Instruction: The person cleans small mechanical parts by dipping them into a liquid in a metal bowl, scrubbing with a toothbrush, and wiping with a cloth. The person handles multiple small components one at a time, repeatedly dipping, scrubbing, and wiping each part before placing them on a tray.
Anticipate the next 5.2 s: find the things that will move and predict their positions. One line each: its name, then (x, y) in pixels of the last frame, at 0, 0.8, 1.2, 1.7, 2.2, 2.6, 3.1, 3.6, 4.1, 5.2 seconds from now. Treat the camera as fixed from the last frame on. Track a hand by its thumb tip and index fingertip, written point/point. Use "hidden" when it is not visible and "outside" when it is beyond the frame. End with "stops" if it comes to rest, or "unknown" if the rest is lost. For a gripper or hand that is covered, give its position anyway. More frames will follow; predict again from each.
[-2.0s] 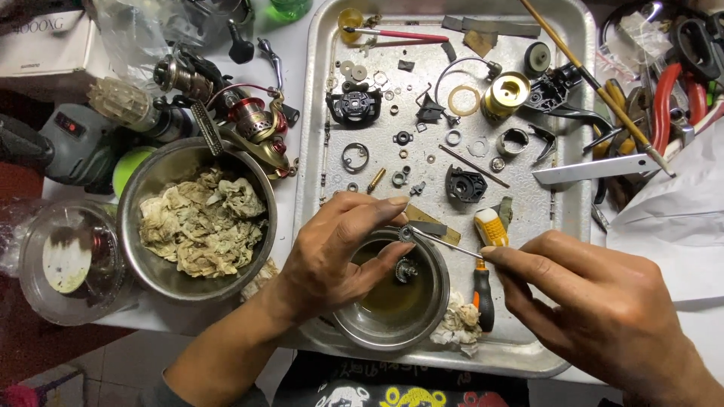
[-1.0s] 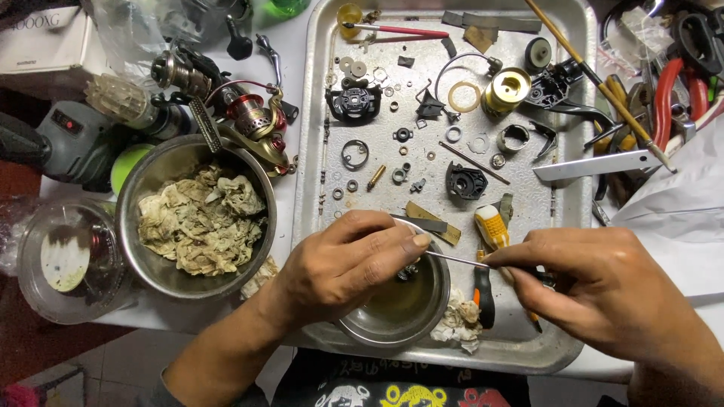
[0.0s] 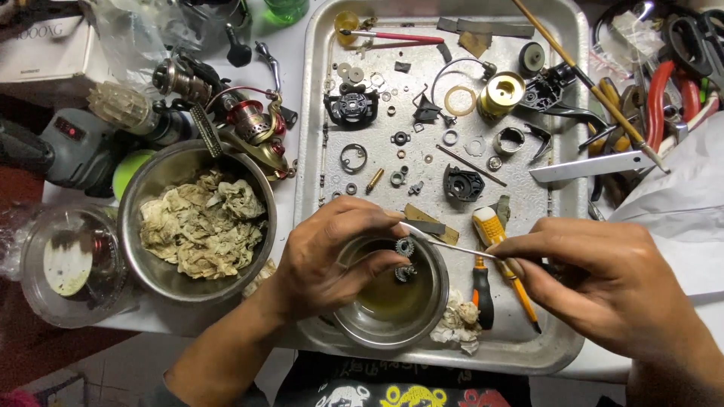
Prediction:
thin screwdriver with clear handle: (473, 252) (471, 262) (473, 265) (471, 259) (475, 267) (469, 256) (469, 260) (488, 242) (514, 172) (236, 197)
left hand: (404, 265)/(390, 219) (411, 265)/(404, 224) (411, 270)/(411, 239) (407, 272)/(392, 230) (410, 268)/(410, 237) (405, 270)/(392, 230) (397, 270)/(380, 220) (396, 270)/(380, 221) (400, 272)/(389, 252) (358, 365)/(369, 340)
right hand: (515, 264)/(494, 255) (505, 280)/(493, 262) (505, 271)/(490, 264) (509, 269)/(491, 257) (509, 280)/(487, 265) (502, 262)/(481, 259) (505, 268)/(480, 257) (514, 251)/(499, 246) (529, 207)/(524, 197) (268, 188)/(268, 180)

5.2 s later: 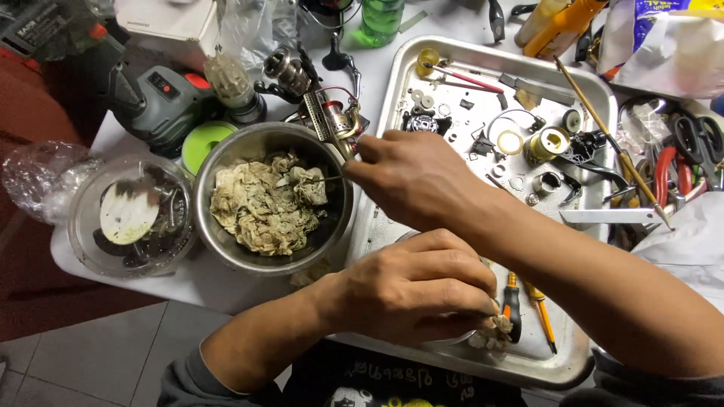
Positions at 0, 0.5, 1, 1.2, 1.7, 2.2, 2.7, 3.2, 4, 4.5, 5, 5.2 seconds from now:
small metal gear: hidden (470, 308) hidden hidden hidden (445, 291) (408, 287) (448, 230) hidden hidden (467, 232) (467, 240)
thin screwdriver with clear handle: (322, 180) (339, 168) (271, 173) (279, 191) (247, 188) (215, 186) (322, 136) (485, 197) (461, 203) (460, 213) (464, 206) (465, 204)
stained beige rag: hidden hidden hidden hidden hidden hidden (317, 176) (484, 245) (467, 263) (477, 274) (489, 247) (488, 260)
left hand: (483, 325)/(493, 306) (476, 325)/(479, 293) (450, 329)/(462, 305) (440, 332)/(455, 305) (440, 344)/(456, 315) (448, 317)/(439, 300) (416, 312)/(387, 290) (453, 250)/(423, 212) (456, 248)/(444, 235) (462, 257)/(448, 223) (464, 249)/(443, 220) (463, 253)/(450, 233)
right hand: (355, 178)/(353, 171) (360, 166)/(379, 162) (310, 151)/(333, 172) (303, 180)/(332, 187) (272, 167)/(278, 167) (249, 176)/(258, 180) (330, 161)/(302, 123) (495, 233)/(491, 218) (471, 242)/(462, 243) (479, 242)/(473, 258) (474, 234)/(474, 228) (469, 238)/(470, 247)

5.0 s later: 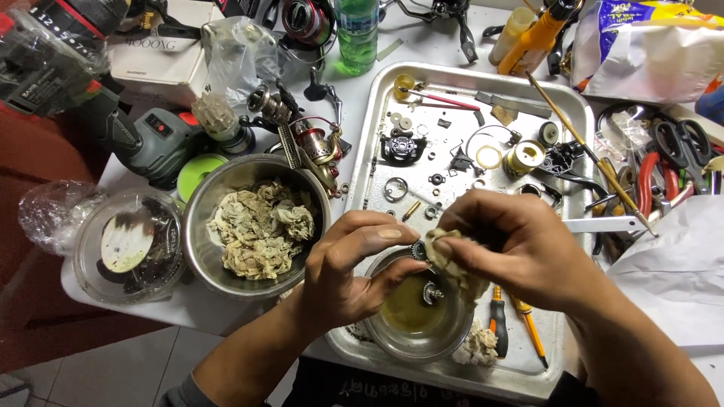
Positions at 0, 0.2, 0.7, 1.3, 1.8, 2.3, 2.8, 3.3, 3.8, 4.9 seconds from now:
small metal gear: (420, 250) (420, 257) (427, 263) (419, 250) (414, 248) (425, 258) hidden hidden hidden (418, 244)
thin screwdriver with clear handle: (428, 223) (430, 221) (430, 232) (446, 217) (422, 260) (437, 248) (422, 261) (424, 260) (424, 260) (422, 215)
stained beige rag: (455, 262) (455, 275) (462, 289) (452, 261) (436, 275) (446, 266) (444, 274) (435, 273) hidden (435, 269)
left hand: (424, 265)/(391, 240) (422, 269)/(398, 252) (418, 279)/(411, 267) (418, 266)/(388, 226) (411, 265)/(406, 234) (418, 272)/(388, 227) (423, 275)/(394, 229) (423, 281)/(393, 230) (430, 279)/(403, 232) (416, 260)/(361, 199)
right hand: (439, 249)/(440, 244) (434, 254)/(438, 263) (436, 257)/(462, 266) (452, 245)/(453, 232) (434, 263)/(430, 248) (454, 259)/(444, 240) (441, 267)/(433, 256) (443, 274)/(439, 259) (442, 278)/(446, 266) (432, 245)/(425, 239)

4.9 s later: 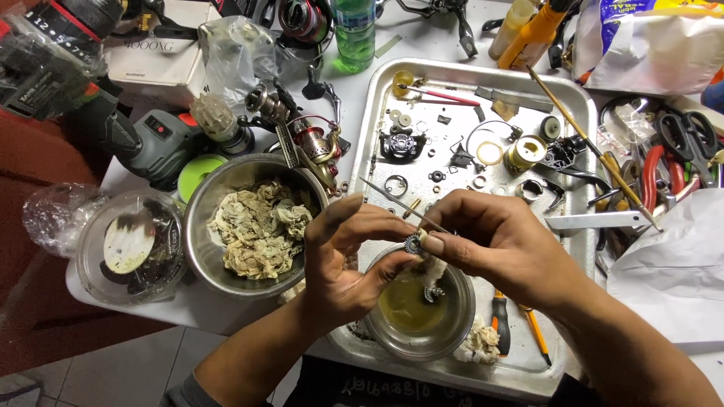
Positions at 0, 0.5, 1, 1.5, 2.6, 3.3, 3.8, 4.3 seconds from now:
small metal gear: (414, 244) (419, 244) (420, 235) hidden hidden hidden hidden (407, 229)
thin screwdriver with clear handle: (419, 215) (425, 213) (430, 206) (425, 211) (420, 240) (414, 242) (418, 237) (451, 224)
stained beige rag: (432, 269) (431, 271) (429, 261) (427, 248) (424, 246) (421, 253) (424, 255) (435, 213)
left hand: (412, 260)/(355, 199) (414, 268)/(393, 234) (367, 222)/(355, 186) (417, 239)/(413, 216) (417, 253)/(420, 233) (415, 256)/(415, 242) (413, 254)/(417, 240) (398, 242)/(408, 219)
right hand: (428, 245)/(422, 239) (432, 244)/(434, 243) (433, 234)/(434, 232) (425, 238)/(435, 238) (427, 261)/(433, 238) (427, 263)/(439, 258) (427, 260)/(443, 257) (446, 242)/(449, 225)

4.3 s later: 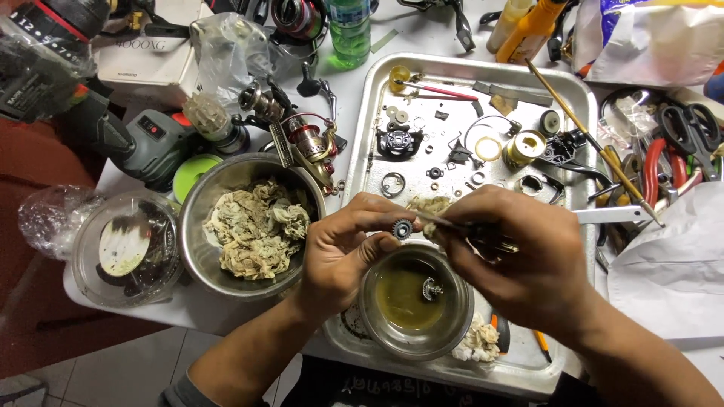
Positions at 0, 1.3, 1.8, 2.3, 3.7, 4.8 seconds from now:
small metal gear: (402, 228) hidden (412, 248) (412, 232) hidden (414, 233)
thin screwdriver with clear handle: (447, 223) (409, 240) (418, 225) (404, 233) (413, 227) (498, 180)
stained beige rag: (430, 211) (430, 221) (417, 269) (430, 214) (422, 236) (491, 226)
left hand: (392, 242)/(403, 218) (406, 246)/(415, 227) (401, 249)/(412, 238) (405, 246)/(410, 222) (401, 247)/(406, 236) (404, 234)/(416, 223)
right hand: (441, 240)/(444, 224) (426, 249)/(428, 226) (425, 252)/(425, 249) (417, 243)/(424, 225) (428, 238)/(435, 233) (497, 210)/(498, 204)

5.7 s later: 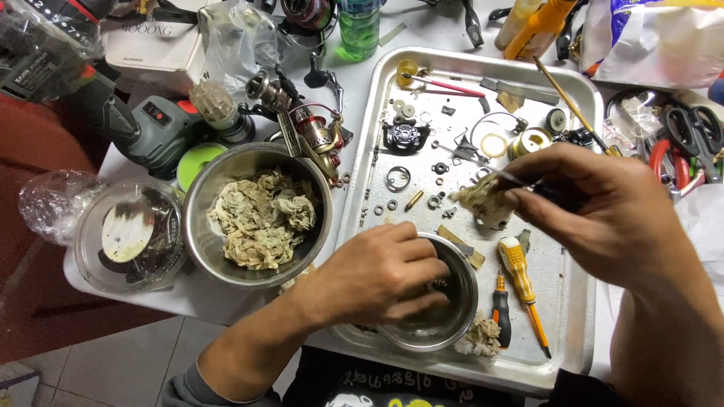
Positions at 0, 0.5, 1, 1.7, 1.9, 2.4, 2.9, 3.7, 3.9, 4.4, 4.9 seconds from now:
thin screwdriver with clear handle: (511, 177) (588, 150) (590, 144) (591, 137) (624, 171) (564, 209) (546, 232) (551, 257) stops
stained beige rag: (484, 201) (540, 178) (415, 199) (267, 225) stops
small steel bowl of cleaning liquid: (423, 293) (423, 293) (423, 293) (423, 293) (423, 293) (423, 293) (423, 293) (428, 292) (431, 278) (411, 237) (431, 286)
crumpled white tissue wad: (480, 335) (480, 335) (480, 335) (480, 335) (480, 335) (480, 335) (480, 335) (480, 335) (480, 335) (497, 338) (625, 282)
left hand: (446, 301)/(438, 275) (422, 233)/(424, 213) (426, 267)/(423, 244) (413, 231)/(422, 216) (418, 225)/(424, 207) (415, 221)/(422, 207) (433, 246)/(426, 217) (418, 250)/(427, 233) (411, 237)/(421, 219) (378, 184)/(383, 161) (414, 241)/(416, 223)
right hand: (507, 210)/(502, 178) (567, 180)/(575, 151) (293, 203)/(270, 174) (588, 152)/(591, 154) (629, 183)/(631, 182) (571, 242)/(586, 235) (549, 251)/(576, 259) (530, 257)/(549, 248) (501, 321)/(506, 296) (486, 338)/(480, 330) (643, 265)/(641, 267)

